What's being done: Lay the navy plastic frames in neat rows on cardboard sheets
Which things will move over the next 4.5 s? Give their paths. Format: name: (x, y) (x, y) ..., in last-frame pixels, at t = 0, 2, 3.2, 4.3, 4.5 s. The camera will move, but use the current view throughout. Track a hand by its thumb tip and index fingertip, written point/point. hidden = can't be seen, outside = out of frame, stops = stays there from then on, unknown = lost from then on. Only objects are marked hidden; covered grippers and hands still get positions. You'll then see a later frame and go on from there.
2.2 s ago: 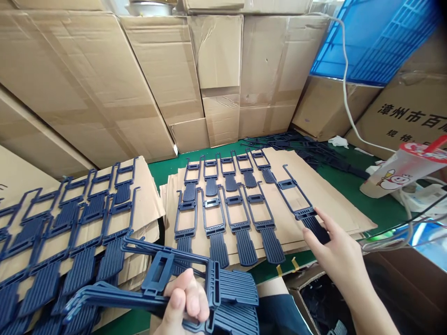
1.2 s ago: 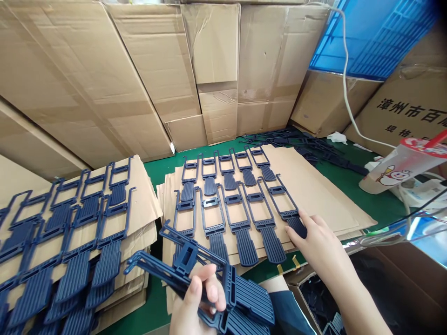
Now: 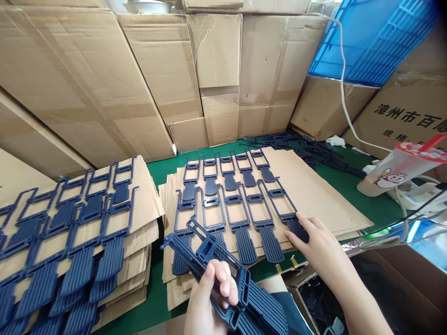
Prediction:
bunch of navy plastic frames: (225, 281) hidden (229, 204) (231, 194) (233, 194)
navy plastic frame: hidden hidden (287, 153) (279, 165) (278, 165)
right hand: (290, 229)/(295, 214) (265, 163)/(265, 163) (296, 176)/(296, 164) (278, 169)/(282, 167) (277, 168)/(281, 167)

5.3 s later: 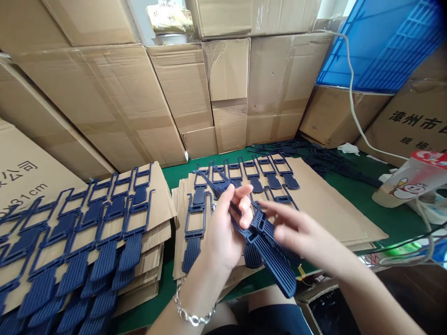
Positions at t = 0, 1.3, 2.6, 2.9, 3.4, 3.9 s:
bunch of navy plastic frames: (250, 228) (230, 283) (231, 279) (233, 279) (237, 281) (229, 285)
navy plastic frame: hidden (326, 224) (317, 219) stops
left hand: (233, 187)/(250, 189) (209, 250)/(232, 244) (218, 245)/(238, 248) (220, 245)/(239, 248) (225, 248)/(245, 253) (217, 250)/(238, 256)
right hand: (271, 220)/(260, 196) (329, 237)/(340, 227) (320, 227)/(325, 219) (320, 226)/(323, 217) (293, 184)/(288, 177) (287, 181)/(292, 172)

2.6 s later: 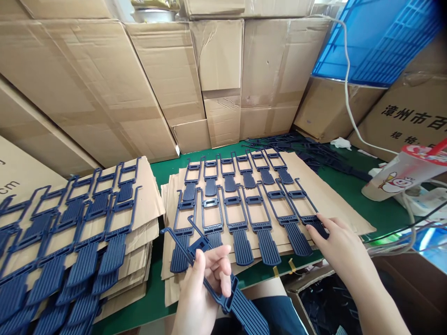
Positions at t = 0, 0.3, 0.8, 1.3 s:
left hand: (204, 248)/(226, 249) (206, 247)/(228, 249) (211, 250)/(234, 255) (204, 253)/(226, 258)
right hand: (311, 223)/(316, 215) (311, 222)/(314, 213) (285, 180)/(281, 172) (280, 177)/(284, 168)

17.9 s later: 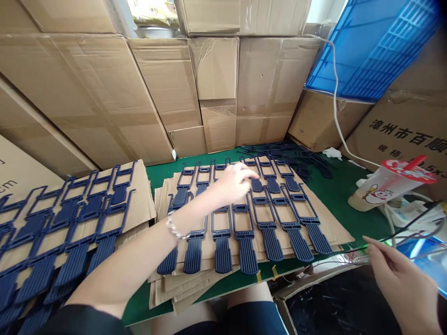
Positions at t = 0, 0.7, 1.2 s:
left hand: (243, 184)/(256, 181) (148, 242)/(152, 231) (153, 237)/(151, 230)

